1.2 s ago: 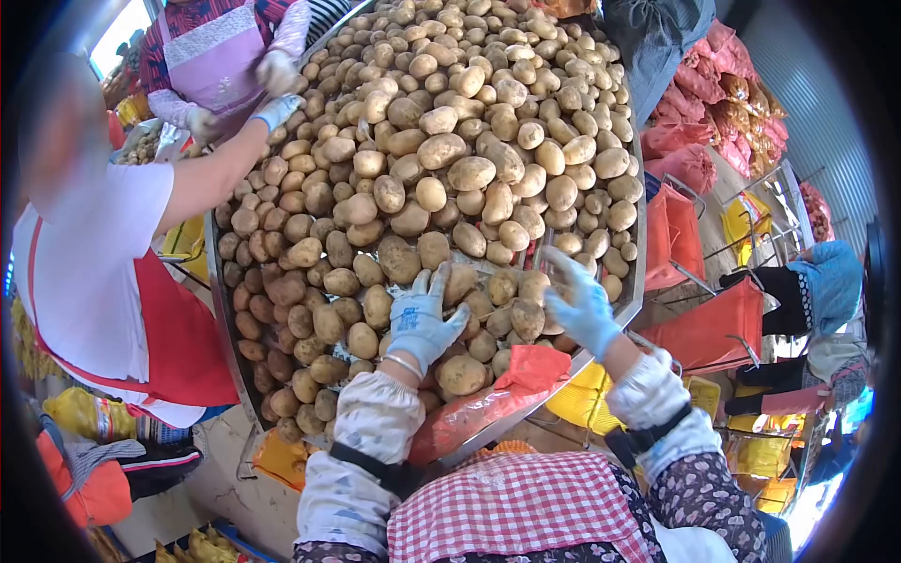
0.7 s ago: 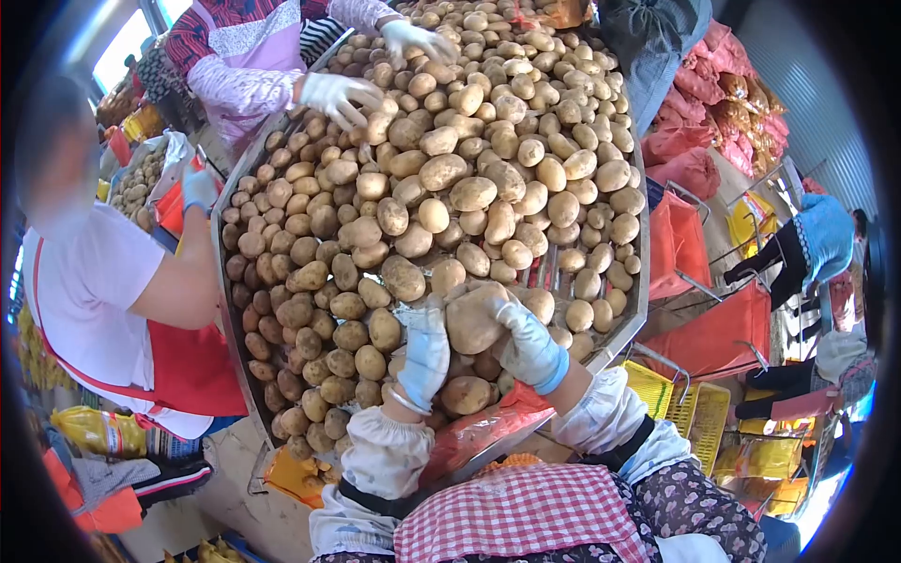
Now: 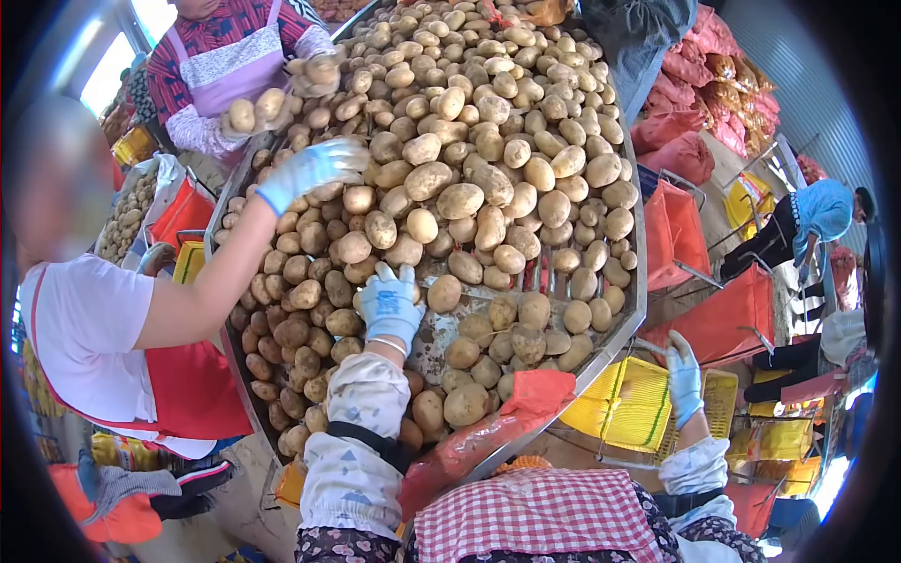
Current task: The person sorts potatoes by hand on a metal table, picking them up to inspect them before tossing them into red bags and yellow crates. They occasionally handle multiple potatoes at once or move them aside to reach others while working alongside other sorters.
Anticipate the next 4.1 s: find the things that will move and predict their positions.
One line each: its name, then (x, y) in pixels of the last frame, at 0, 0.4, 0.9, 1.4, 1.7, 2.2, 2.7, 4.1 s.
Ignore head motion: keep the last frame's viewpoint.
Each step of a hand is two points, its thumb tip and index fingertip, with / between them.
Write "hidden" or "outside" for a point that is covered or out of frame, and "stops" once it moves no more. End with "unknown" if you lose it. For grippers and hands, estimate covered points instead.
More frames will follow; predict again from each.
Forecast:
large oval dirt-patched potato: (386, 293) (434, 336) (625, 350) hidden hidden hidden hidden hidden
large round tan potato: (466, 404) (466, 404) (466, 404) (466, 404) (466, 404) (452, 403) (456, 373) hidden
left hand: (418, 302)/(401, 265) (383, 319)/(434, 312) (448, 397)/(422, 357) (345, 329)/(318, 307) (325, 420)/(284, 401) (365, 448)/(345, 424) (404, 402)/(384, 365) (370, 388)/(369, 367)
right hand: (670, 349)/(669, 334) (506, 376)/(515, 302) (640, 332)/(622, 325) (582, 338)/(581, 306) (493, 388)/(483, 367) (445, 422)/(440, 381) (489, 324)/(430, 348) (480, 278)/(445, 291)

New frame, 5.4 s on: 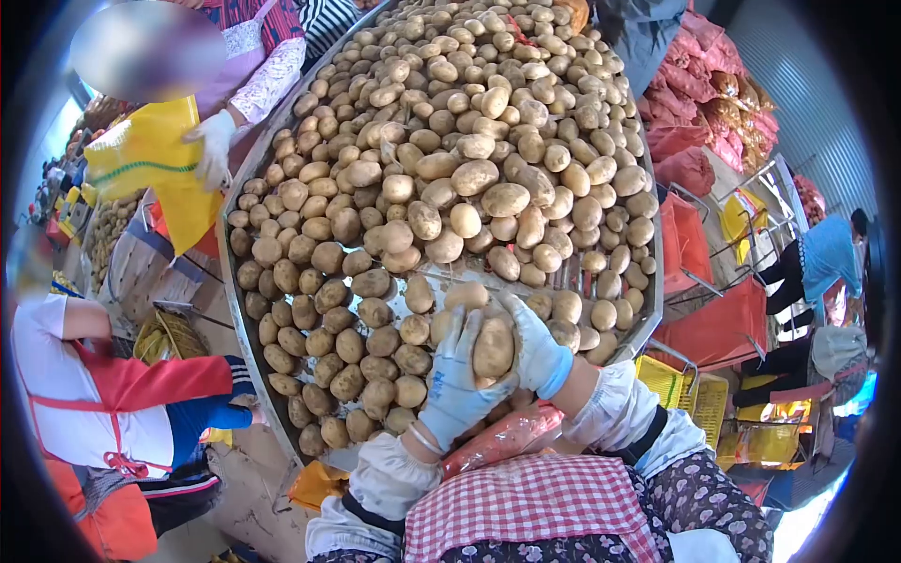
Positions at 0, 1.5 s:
left hand: (512, 374)/(474, 313) (354, 502)/(334, 491)
right hand: (491, 305)/(475, 295) (665, 333)/(667, 321)

